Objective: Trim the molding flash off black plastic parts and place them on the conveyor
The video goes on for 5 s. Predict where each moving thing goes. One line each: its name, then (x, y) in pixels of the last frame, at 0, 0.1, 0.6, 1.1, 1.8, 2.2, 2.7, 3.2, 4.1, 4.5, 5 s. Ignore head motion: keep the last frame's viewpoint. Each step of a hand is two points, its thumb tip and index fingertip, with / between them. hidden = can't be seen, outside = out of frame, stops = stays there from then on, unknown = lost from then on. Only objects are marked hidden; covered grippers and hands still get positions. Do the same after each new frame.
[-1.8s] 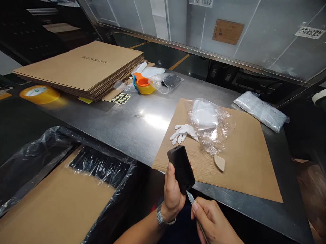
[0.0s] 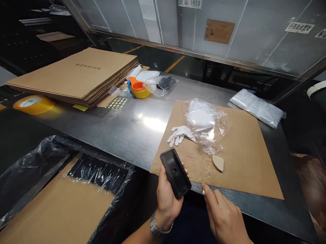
black plastic housing: (175, 174) (177, 174) (178, 176) (179, 177) (181, 177) (182, 177) (185, 174) (184, 173) (193, 183) (200, 187) (200, 197)
metal utility knife: (204, 193) (202, 197) (202, 202) (202, 202) (204, 200) (203, 198) (202, 220) (211, 197) (231, 167) (240, 170) (240, 170)
left hand: (165, 164)/(180, 163) (167, 165)/(182, 163) (167, 166)/(183, 164) (168, 167)/(184, 166) (172, 164)/(186, 167) (175, 164)/(187, 166) (176, 171)/(186, 166) (176, 163)/(189, 164) (190, 168)/(201, 175) (199, 177)/(209, 187) (197, 179)/(207, 190)
right hand: (209, 199)/(203, 185) (206, 202)/(202, 187) (206, 209)/(202, 195) (207, 207)/(202, 195) (208, 201)/(211, 211) (208, 201)/(209, 208) (196, 202)/(195, 226) (200, 199)/(197, 190) (226, 175)/(229, 167) (192, 207)/(189, 203) (214, 174)/(208, 169)

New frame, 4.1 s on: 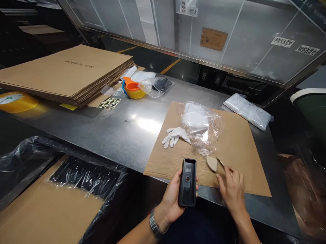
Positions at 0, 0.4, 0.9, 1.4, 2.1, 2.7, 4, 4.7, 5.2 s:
black plastic housing: (187, 183) (194, 187) (193, 196) (195, 198) (200, 184) (207, 194) (205, 196) (203, 197) (207, 189)
metal utility knife: (224, 167) (232, 170) stops
left hand: (184, 168)/(195, 175) (193, 177)/(203, 186) (191, 179)/(200, 189) (193, 180)/(199, 184) (200, 189)/(201, 173) (203, 208)/(206, 188) (204, 209)/(208, 190) (201, 204)/(206, 190) (186, 185)/(195, 182)
right hand: (219, 175)/(222, 167) (185, 206)/(183, 203) (207, 173)/(201, 169) (201, 185)/(198, 177) (201, 182)/(202, 164) (208, 174)/(206, 173) (206, 178)/(206, 172) (204, 179)/(206, 172) (216, 176)/(215, 172)

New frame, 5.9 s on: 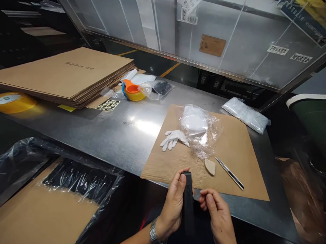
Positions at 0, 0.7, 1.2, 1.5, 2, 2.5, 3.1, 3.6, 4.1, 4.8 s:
black plastic housing: (188, 202) (188, 212) (188, 212) (188, 213) (188, 215) (188, 215) (189, 215) (188, 216) (189, 217) (193, 213)
metal utility knife: (230, 174) (230, 174) (228, 174) (211, 201) (206, 207) (206, 206) (206, 207) (207, 203) (207, 203) (213, 199)
left hand: (183, 173)/(188, 169) (188, 181)/(193, 182) (188, 182)/(193, 183) (189, 182)/(193, 183) (188, 184)/(192, 184) (189, 184)/(193, 185) (190, 184)/(193, 185) (189, 185)/(194, 187) (191, 186)/(194, 187) (194, 191)/(197, 188)
right hand: (206, 195)/(198, 195) (213, 177)/(210, 183) (226, 176)/(225, 175) (213, 208)/(206, 193) (209, 211)/(203, 204) (210, 211)/(203, 203) (210, 211)/(204, 205) (211, 207)/(205, 199) (211, 208)/(204, 200) (201, 202)/(201, 203)

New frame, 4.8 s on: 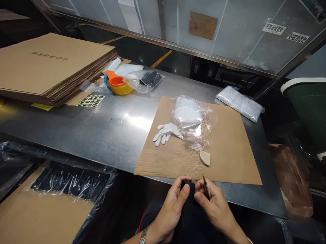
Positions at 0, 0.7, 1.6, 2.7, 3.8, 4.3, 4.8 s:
black plastic housing: (187, 205) (183, 198) (179, 195) (173, 179) (194, 185) stops
metal utility knife: (207, 190) (199, 195) (194, 194) (228, 167) (224, 164) stops
left hand: (188, 184)/(192, 180) (183, 184)/(185, 177) (181, 188)/(180, 177) (159, 165)/(164, 165) (182, 198)/(187, 178) (195, 211)/(195, 180) (189, 207)/(194, 184)
right hand: (195, 194)/(196, 194) (190, 188)/(189, 187) (187, 187)/(185, 185) (212, 169)/(215, 159) (210, 170)/(207, 167) (203, 166)/(199, 162) (202, 165)/(198, 160)

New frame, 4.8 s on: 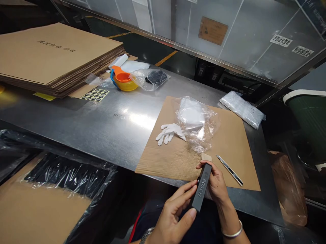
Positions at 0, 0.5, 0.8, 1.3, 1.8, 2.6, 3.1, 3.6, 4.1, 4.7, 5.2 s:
black plastic housing: (201, 188) (197, 186) (186, 176) (190, 167) (190, 167) (190, 167) (190, 167) (190, 167) (181, 194) (181, 182) (171, 181)
small clear plastic bag: hidden hidden hidden hidden hidden hidden (198, 128) (183, 141) (174, 158) (170, 164) (173, 169)
left hand: (193, 209)/(199, 186) (190, 198)/(192, 189) (181, 174)/(183, 179) (178, 170)/(176, 164) (184, 152)/(186, 149) (202, 129)/(203, 126) (200, 125)/(201, 130) (178, 140)/(183, 138) (170, 161)/(174, 157) (180, 177)/(183, 176) (171, 179)/(179, 178)
right hand: (205, 167)/(200, 162) (204, 167)/(198, 162) (195, 161)/(189, 158) (194, 132)/(194, 132) (197, 127)/(197, 126) (203, 119)/(202, 118) (200, 126)/(202, 130) (196, 154)/(197, 152) (190, 191)/(188, 194) (188, 183)/(187, 173) (183, 171)/(180, 173)

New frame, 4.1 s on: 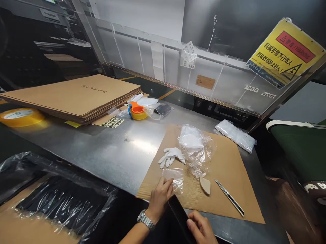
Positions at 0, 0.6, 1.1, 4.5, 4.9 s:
black plastic housing: (181, 218) (181, 205) (173, 198) hidden hidden
black plastic housing: hidden hidden hidden (261, 163) (190, 189)
small clear plastic bag: (174, 181) (171, 187) (174, 190) hidden hidden
left hand: (171, 184)/(175, 181) (179, 201)/(182, 200) (172, 200)/(179, 200) unknown
right hand: (189, 218)/(187, 224) (187, 208)/(186, 199) (183, 192)/(180, 196) (266, 171)/(264, 159) (205, 190)/(204, 179)

